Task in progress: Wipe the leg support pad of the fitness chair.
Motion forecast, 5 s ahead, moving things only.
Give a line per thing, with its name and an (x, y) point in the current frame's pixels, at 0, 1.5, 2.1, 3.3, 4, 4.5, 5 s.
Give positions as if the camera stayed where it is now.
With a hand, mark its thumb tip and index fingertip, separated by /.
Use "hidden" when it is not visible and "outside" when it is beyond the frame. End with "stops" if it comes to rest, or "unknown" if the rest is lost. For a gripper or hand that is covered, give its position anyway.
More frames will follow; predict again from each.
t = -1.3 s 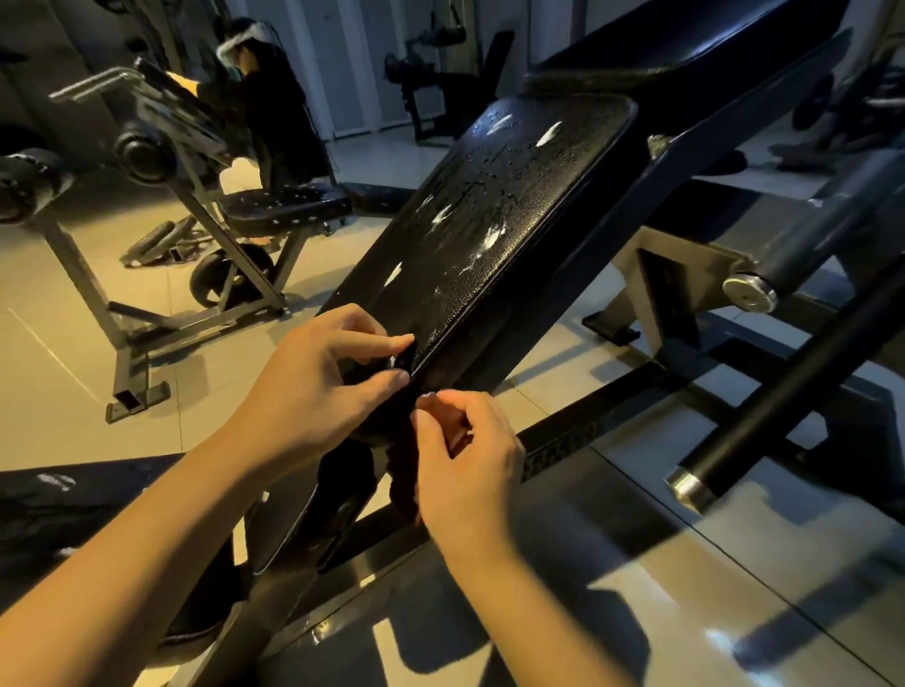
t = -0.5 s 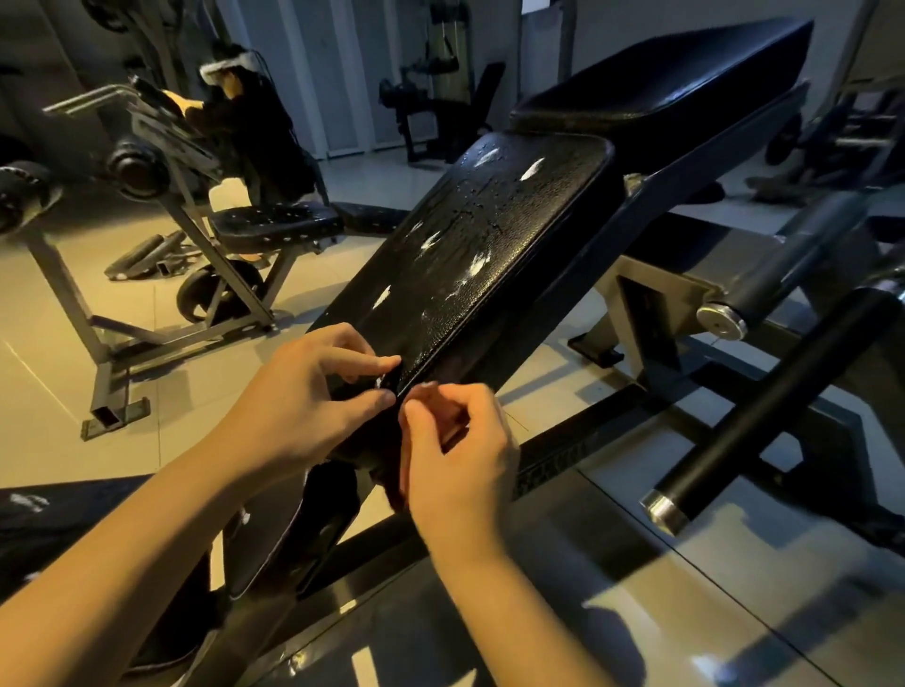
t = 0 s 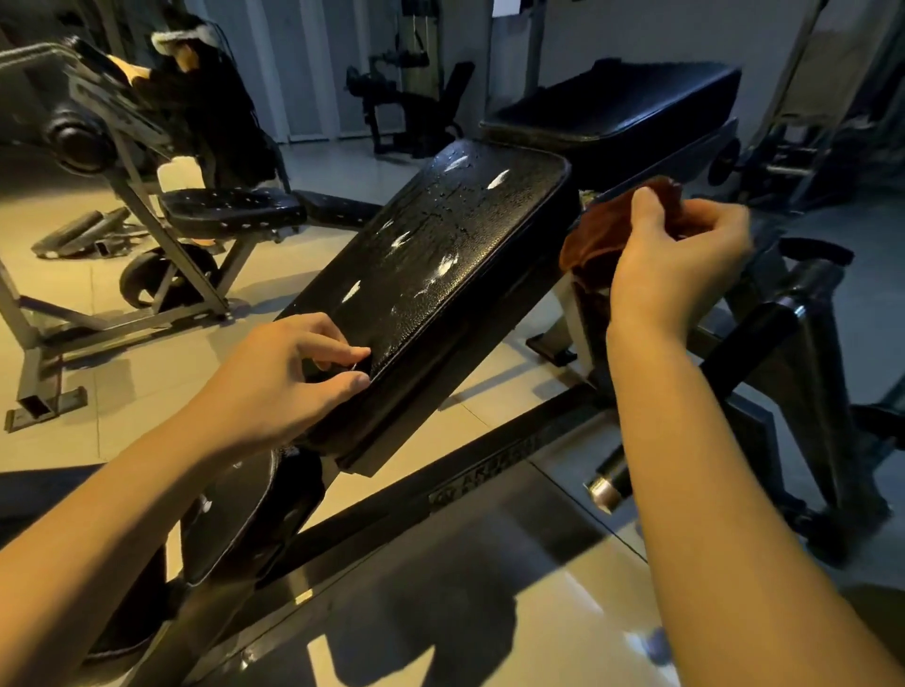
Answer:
reddish-brown cleaning cloth: (611, 237) (428, 387) (342, 393) (235, 328) (294, 317) (327, 330) (351, 339)
left hand: (369, 373)/(376, 353) (308, 382)/(341, 355) (325, 403)/(336, 366) (238, 284)/(240, 281) (304, 320)/(297, 309) (330, 330)/(331, 314) (355, 344)/(359, 324)
right hand: (649, 185)/(678, 199) (429, 385)/(446, 379) (365, 344)/(379, 337) (437, 256)/(463, 221) (437, 280)/(510, 186) (422, 318)/(541, 201) (422, 320)/(541, 203)

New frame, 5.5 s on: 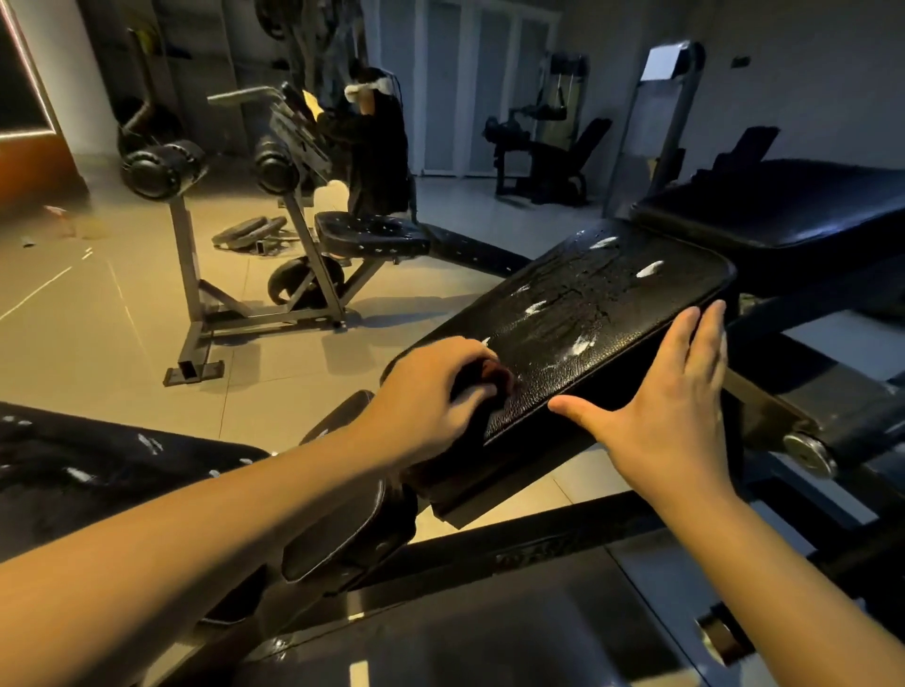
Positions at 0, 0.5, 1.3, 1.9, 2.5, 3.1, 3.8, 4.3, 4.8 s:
reddish-brown cleaning cloth: (491, 380) (467, 341) (498, 365) (408, 346) (392, 355) (485, 419) (424, 351) (505, 337) (522, 342)
left hand: (489, 383)/(495, 359) (472, 343)/(472, 331) (502, 373)/(508, 357) (424, 346)/(420, 345) (401, 353)/(396, 353) (479, 428)/(498, 407) (435, 349)/(432, 348) (513, 342)/(517, 330) (525, 349)/(535, 334)

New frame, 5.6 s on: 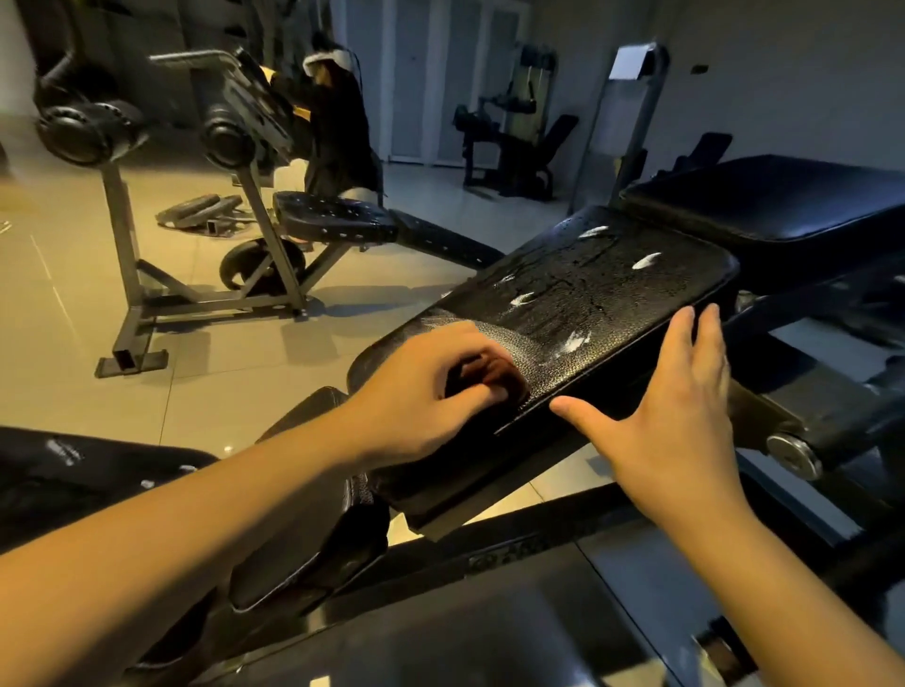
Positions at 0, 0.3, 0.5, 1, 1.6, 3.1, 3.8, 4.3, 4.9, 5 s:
reddish-brown cleaning cloth: (489, 377) (388, 359) (469, 396) (405, 369) (389, 350) (451, 333) (484, 427) (377, 369) (459, 362) (457, 359)
left hand: (499, 387)/(514, 366) (399, 365)/(404, 355) (468, 407)/(488, 382) (412, 373)/(417, 359) (412, 351)/(402, 348) (468, 336)/(458, 327) (494, 443)/(503, 417) (391, 369)/(384, 364) (477, 376)/(472, 360) (472, 364)/(471, 351)

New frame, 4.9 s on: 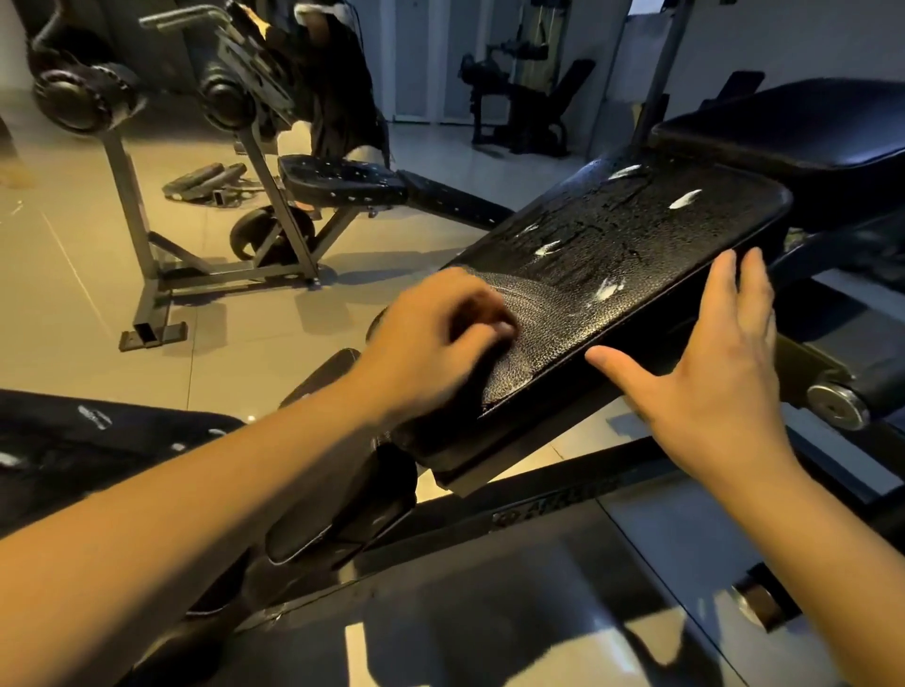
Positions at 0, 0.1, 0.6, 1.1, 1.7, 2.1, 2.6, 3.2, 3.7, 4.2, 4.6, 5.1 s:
reddish-brown cleaning cloth: (484, 316) (481, 314) (394, 298) (383, 317) (511, 350) (522, 347) (446, 298) (439, 293) (528, 307) (514, 309) (527, 317) (465, 291)
left hand: (503, 329)/(497, 314) (497, 318)/(495, 305) (416, 293)/(405, 303) (404, 309)/(388, 318) (520, 357)/(518, 338) (530, 355)/(529, 334) (471, 302)/(459, 299) (465, 298)/(451, 297) (543, 317)/(536, 301) (533, 315)/(529, 301) (544, 325)/(542, 310) (489, 298)/(483, 291)

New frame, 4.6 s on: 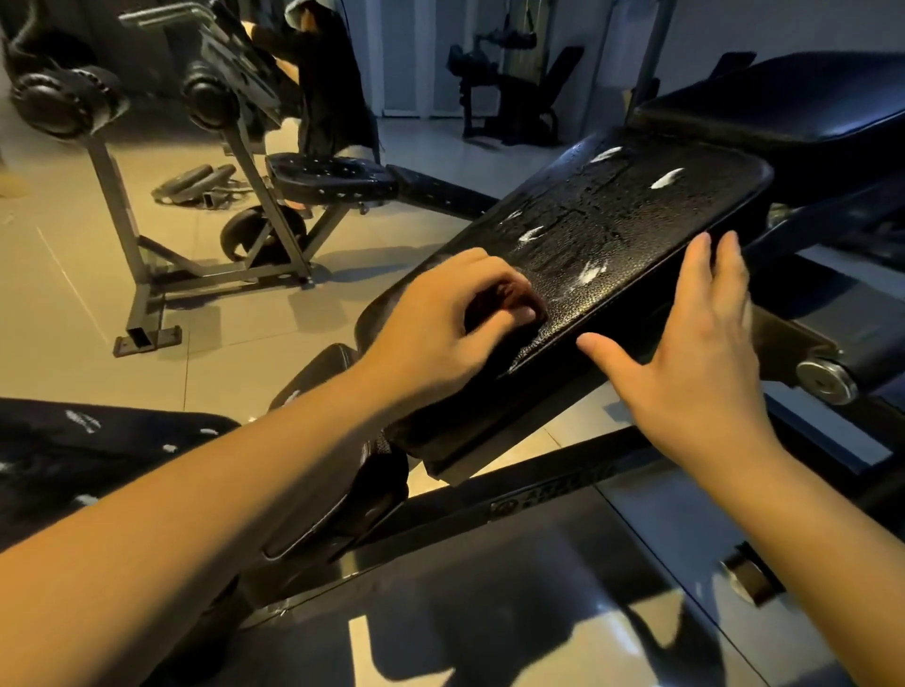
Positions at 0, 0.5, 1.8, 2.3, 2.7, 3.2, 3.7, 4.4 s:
reddish-brown cleaning cloth: (511, 303) (449, 280) (430, 271) (409, 292) (409, 307) (423, 309) (492, 310) (501, 325)
left hand: (527, 310)/(525, 296) (473, 286)/(468, 279) (459, 270)/(454, 268) (415, 279)/(417, 271) (416, 276)/(416, 276) (430, 263)/(419, 268) (474, 330)/(489, 287) (488, 338)/(498, 313)

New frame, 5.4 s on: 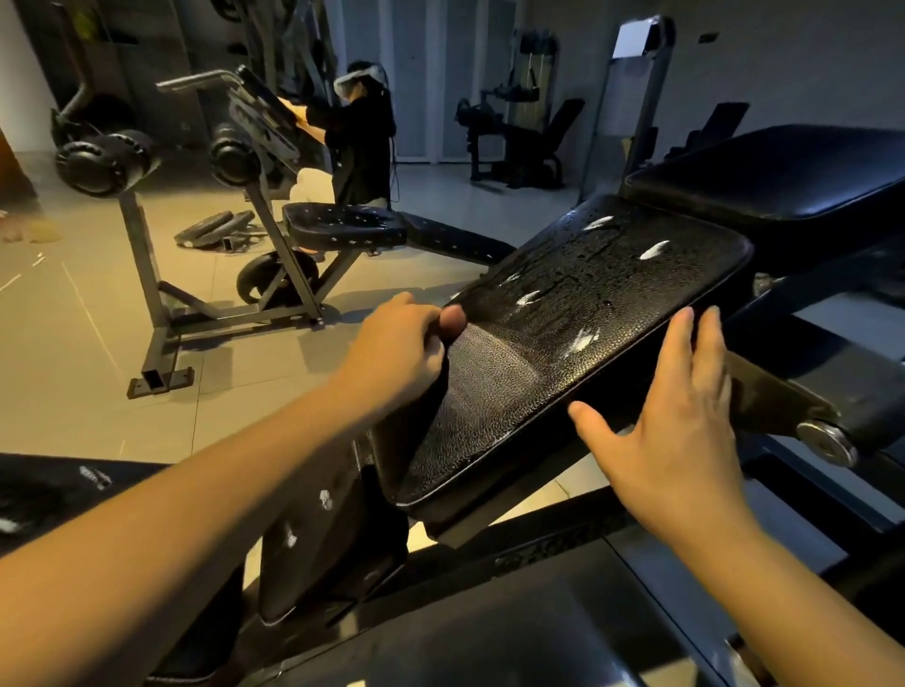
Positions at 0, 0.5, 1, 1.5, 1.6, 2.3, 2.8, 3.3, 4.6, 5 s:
reddish-brown cleaning cloth: (448, 324) (460, 312) (519, 348) (535, 362) (451, 326) (535, 395) (469, 369) (458, 345) (506, 277) (506, 269)
left hand: (436, 332)/(447, 317) (449, 321)/(462, 303) (502, 363)/(521, 333) (505, 384)/(535, 346) (435, 337)/(454, 315) (508, 426)/(531, 384) (445, 387)/(458, 351) (448, 357)/(459, 337) (492, 287)/(500, 275) (492, 276)/(501, 268)

